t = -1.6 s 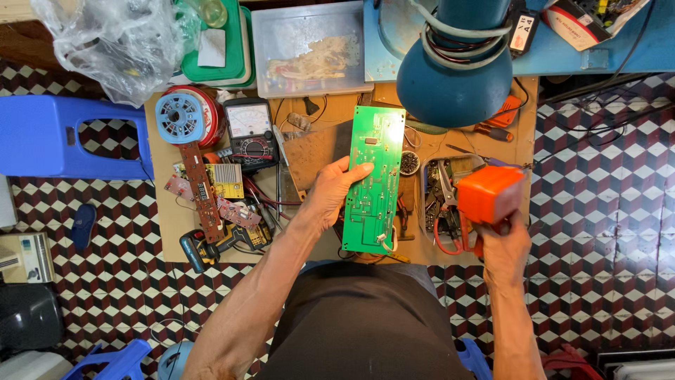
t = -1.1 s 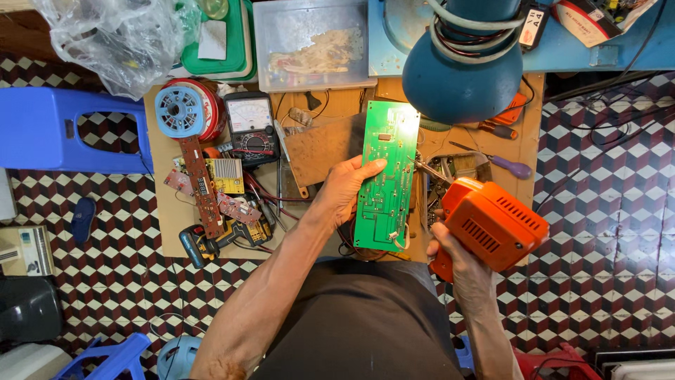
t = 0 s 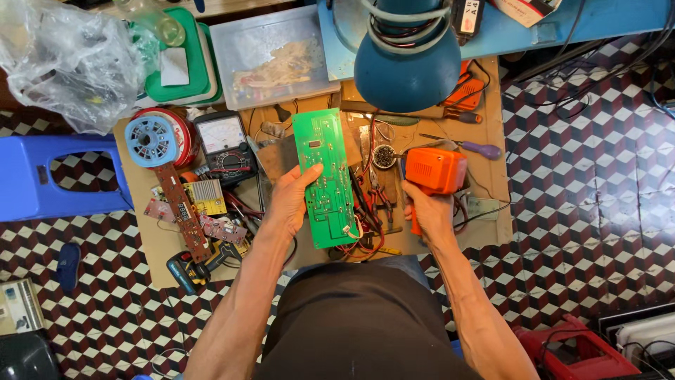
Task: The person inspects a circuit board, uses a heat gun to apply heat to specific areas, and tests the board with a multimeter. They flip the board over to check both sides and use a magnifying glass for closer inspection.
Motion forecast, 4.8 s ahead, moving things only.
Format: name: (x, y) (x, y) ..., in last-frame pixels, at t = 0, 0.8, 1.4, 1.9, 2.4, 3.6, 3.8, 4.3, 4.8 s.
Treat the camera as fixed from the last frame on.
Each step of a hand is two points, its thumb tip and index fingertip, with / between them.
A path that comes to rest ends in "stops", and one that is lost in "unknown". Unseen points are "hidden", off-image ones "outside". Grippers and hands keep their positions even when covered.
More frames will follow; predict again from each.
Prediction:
green and yellow circuit board: (325, 178) (328, 180) (330, 183) (331, 184) (328, 187) (331, 203) (332, 202) (334, 196) (339, 183)
orange soldering gun: (433, 172) (416, 170) (422, 170) (418, 172) (425, 170) (471, 197) (471, 197) (478, 191) (502, 205)
left hand: (318, 168)/(325, 162) (319, 170)/(326, 165) (322, 175)/(329, 168) (320, 174)/(326, 168) (318, 176)/(325, 170) (336, 220)/(353, 203) (337, 220)/(351, 202) (338, 214)/(353, 196) (335, 197)/(339, 173)
right hand: (405, 184)/(408, 187) (393, 184)/(403, 183) (394, 184)/(403, 183) (392, 185)/(401, 185) (397, 183)/(404, 185) (422, 201)/(422, 186) (423, 201)/(423, 189) (426, 197)/(428, 183) (443, 205)/(445, 186)

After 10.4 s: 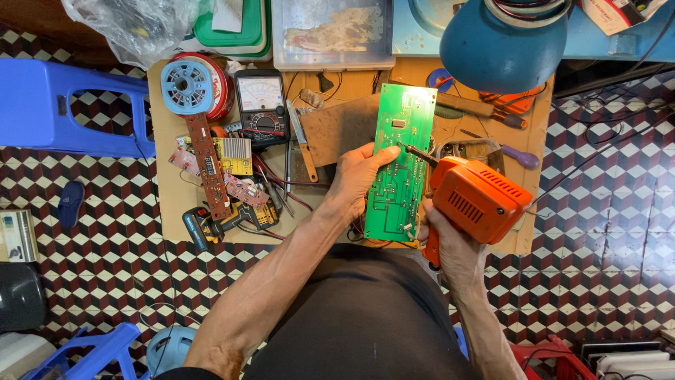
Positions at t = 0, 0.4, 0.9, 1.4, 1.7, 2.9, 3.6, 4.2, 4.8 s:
green and yellow circuit board: (401, 163) (400, 163) (399, 163) (354, 163) (368, 157) (378, 146) (397, 156) stops
orange soldering gun: (478, 199) (481, 200) (480, 200) (472, 171) (462, 165) (477, 177) (492, 214) (482, 206) (478, 203)
left hand: (394, 150)/(402, 146) (395, 149)/(402, 145) (393, 150)/(401, 146) (353, 155)/(356, 155) (365, 164)/(370, 142) (378, 157)/(383, 133) (391, 142)/(400, 139) (389, 145)/(396, 143) (387, 146)/(395, 143)
right hand: (429, 210)/(433, 199) (431, 210)/(435, 200) (432, 210)/(436, 201) (439, 179)/(445, 180) (432, 175)/(441, 176) (442, 183)/(452, 184) (440, 218)/(445, 207) (430, 216)/(436, 203) (426, 212)/(430, 201)

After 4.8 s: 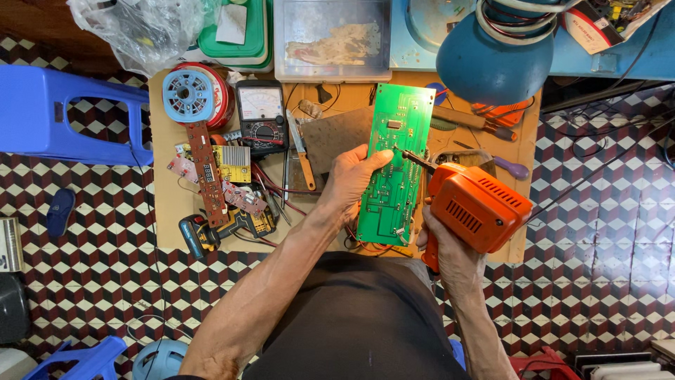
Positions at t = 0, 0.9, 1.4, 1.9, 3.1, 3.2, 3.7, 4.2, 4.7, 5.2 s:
green and yellow circuit board: (395, 165) (395, 161) (395, 162) (394, 162) (393, 166) (392, 166) (391, 164) (390, 169) (351, 174) (354, 178)
orange soldering gun: (477, 208) (479, 206) (479, 206) (479, 206) (476, 205) (476, 205) (477, 204) (480, 203) (463, 177) (452, 173)
left hand: (389, 153)/(395, 150) (389, 153)/(394, 154) (389, 154)/(394, 153) (388, 154)/(393, 154) (389, 157)/(394, 159) (389, 157)/(394, 159) (387, 157)/(393, 157) (385, 156)/(391, 158) (346, 163)/(352, 157) (350, 167)/(358, 165)
right hand: (427, 217)/(430, 206) (430, 213)/(432, 204) (429, 214)/(432, 205) (429, 215)/(432, 205) (429, 213)/(434, 202) (428, 215)/(433, 204) (429, 213)/(432, 204) (432, 210)/(438, 200) (433, 189)/(438, 194) (426, 186)/(432, 190)

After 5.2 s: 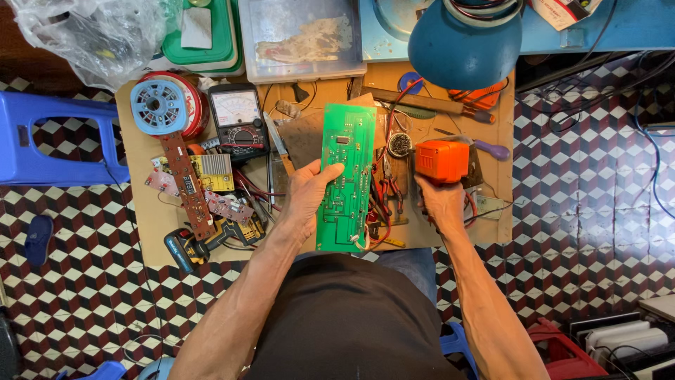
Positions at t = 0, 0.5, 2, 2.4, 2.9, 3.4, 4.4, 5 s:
green and yellow circuit board: (345, 177) (339, 181) (394, 150) (402, 150) (403, 152) (407, 140) (423, 137) (419, 128)
orange soldering gun: (441, 163) (471, 214) (514, 179) (527, 189) (524, 179) (470, 148) (455, 157) (455, 157)
left hand: (340, 166)/(347, 163) (334, 166)/(342, 164) (390, 134)/(393, 130) (400, 131)/(403, 126) (396, 133)/(400, 126) (402, 149)/(392, 144) (423, 152)/(455, 87) (427, 158)/(447, 94)
right hand: (416, 177)/(423, 181) (449, 221)/(452, 212) (495, 198)/(499, 189) (501, 206)/(504, 196) (497, 202)/(509, 185) (478, 165)/(500, 138) (518, 111)/(488, 99) (510, 118)/(484, 96)

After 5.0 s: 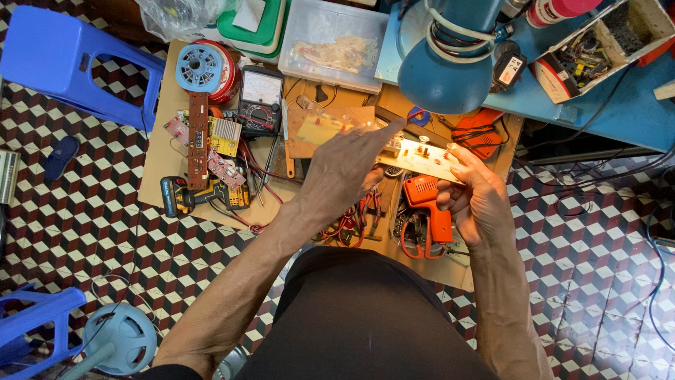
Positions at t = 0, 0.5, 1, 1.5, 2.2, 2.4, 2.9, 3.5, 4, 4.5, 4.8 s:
green and yellow circuit board: (382, 149) (394, 146) (394, 149) (396, 137) (395, 134) (395, 134) (393, 136) (390, 141) (389, 147) stops
left hand: (379, 173)/(394, 118) (358, 154)/(354, 138) (351, 159)/(358, 137) (351, 153)/(354, 148) (366, 142)/(368, 142) (366, 141)/(368, 142) (366, 140)/(366, 140) (362, 144)/(365, 140) (362, 150)/(367, 147) (369, 154)/(371, 144) (370, 156)/(373, 148)
right hand: (461, 165)/(450, 144) (472, 166)/(461, 145) (459, 167)/(457, 143) (452, 157)/(458, 128) (448, 153)/(453, 131) (449, 152)/(455, 130) (446, 156)/(453, 133) (443, 162)/(445, 139) (443, 166)/(441, 145) (436, 164)/(433, 154) (435, 165)/(433, 155)

